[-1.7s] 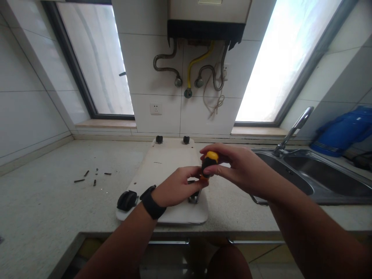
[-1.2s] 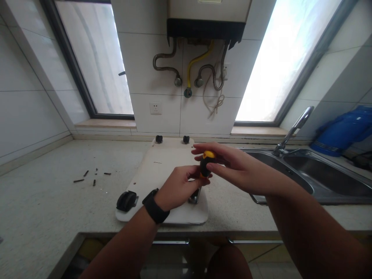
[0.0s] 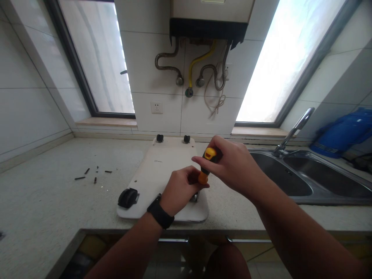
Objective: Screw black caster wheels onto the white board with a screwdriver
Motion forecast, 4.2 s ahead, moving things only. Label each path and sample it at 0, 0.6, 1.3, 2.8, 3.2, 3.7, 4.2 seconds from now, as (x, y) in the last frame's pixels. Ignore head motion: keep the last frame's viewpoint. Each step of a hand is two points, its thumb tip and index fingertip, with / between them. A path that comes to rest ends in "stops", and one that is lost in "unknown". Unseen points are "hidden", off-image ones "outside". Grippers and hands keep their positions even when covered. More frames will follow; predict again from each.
left hand: (210, 186)/(204, 179) (214, 182)/(209, 174) (214, 181)/(206, 172) (212, 185)/(208, 173) (207, 179)/(207, 177) (206, 179)/(208, 178) (202, 177)/(206, 174)
right hand: (194, 158)/(205, 153) (197, 156)/(211, 154) (195, 154)/(207, 156) (194, 162)/(205, 157) (199, 163)/(197, 155) (202, 167)/(198, 147) (200, 166)/(205, 157)

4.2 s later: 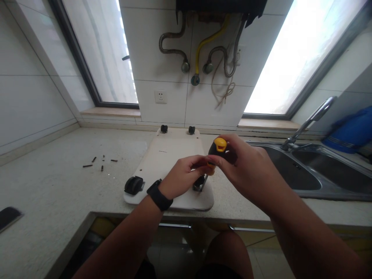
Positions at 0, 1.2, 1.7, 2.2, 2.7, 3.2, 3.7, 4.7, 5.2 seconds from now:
yellow and black screwdriver: (213, 161) (247, 148) (258, 163) (239, 169) (226, 166) (213, 162) (213, 160) (212, 164) (211, 164)
left hand: (211, 167)/(214, 164) (185, 180)/(190, 182) (176, 235)/(179, 239) (178, 207)/(180, 222) (179, 207)/(183, 221) (178, 202)/(182, 222) stops
right hand: (209, 156)/(215, 146) (254, 131)/(254, 124) (282, 145)/(289, 144) (246, 160)/(258, 152) unknown

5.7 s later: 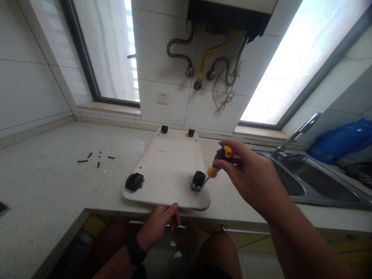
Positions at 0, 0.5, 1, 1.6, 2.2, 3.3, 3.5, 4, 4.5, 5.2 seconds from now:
yellow and black screwdriver: (217, 164) (236, 165) (228, 188) (231, 191) (225, 192) (230, 207) (231, 207) (234, 209) (237, 201) (229, 172)
small screw: (99, 156) (99, 156) (99, 156) hidden hidden (179, 216) (179, 216) (179, 213) (178, 205) (195, 178)
left hand: (178, 201)/(179, 223) (179, 214)/(180, 221) (102, 160)/(105, 166) (102, 155)/(102, 156) (123, 162)/(120, 161) (178, 218)/(176, 220) (179, 217)/(176, 220) (177, 214)/(179, 217) (179, 216)/(178, 204) (156, 206)/(158, 213)
right hand: (215, 160)/(218, 145) (245, 155)/(250, 146) (244, 180)/(243, 181) (246, 182)/(246, 183) (240, 180)/(238, 181) (249, 196)/(246, 192) (250, 197)/(248, 192) (252, 204)/(255, 197) (252, 199)/(258, 186) (231, 178)/(245, 155)

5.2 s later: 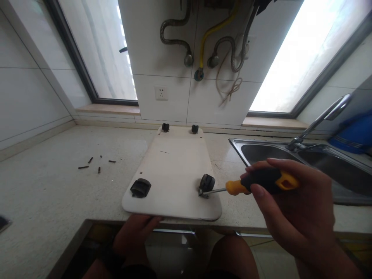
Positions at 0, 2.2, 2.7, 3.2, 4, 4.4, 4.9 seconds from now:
yellow and black screwdriver: (247, 184) (213, 165) (213, 165) (213, 165) (217, 165) stops
right hand: (251, 192)/(271, 163) (208, 155)/(206, 138) (212, 156)/(201, 133) (214, 153)/(204, 134) (225, 157)/(208, 135) (211, 157)/(215, 144) (225, 161)/(206, 146)

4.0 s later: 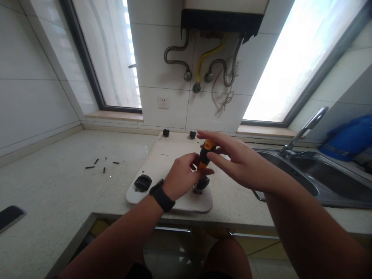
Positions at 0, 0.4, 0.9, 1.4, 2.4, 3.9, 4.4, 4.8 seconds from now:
left hand: (214, 170)/(207, 164) (216, 173)/(208, 162) (212, 173)/(212, 163) (210, 170)/(207, 166) (211, 175)/(208, 161) (211, 175)/(207, 162) (205, 169)/(208, 164) (210, 171)/(200, 164)
right hand: (207, 151)/(197, 136) (200, 153)/(203, 143) (208, 154)/(195, 144) (200, 149)/(196, 139) (202, 150)/(199, 143) (201, 156)/(199, 145) (205, 151)/(194, 135) (200, 151)/(195, 143)

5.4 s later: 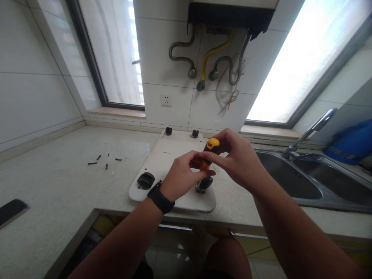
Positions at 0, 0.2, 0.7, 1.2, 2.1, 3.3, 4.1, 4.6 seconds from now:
left hand: (214, 171)/(209, 161) (213, 170)/(208, 166) (215, 172)/(210, 164) (215, 173)/(215, 165) (222, 164)/(210, 155) (236, 148)/(221, 145) (232, 155)/(216, 147) (223, 156)/(217, 150)
right hand: (200, 154)/(211, 145) (199, 154)/(210, 146) (201, 156)/(204, 144) (214, 155)/(216, 140) (202, 177)/(198, 175) (203, 173)/(200, 173) (203, 171)/(202, 170) (203, 170)/(203, 164)

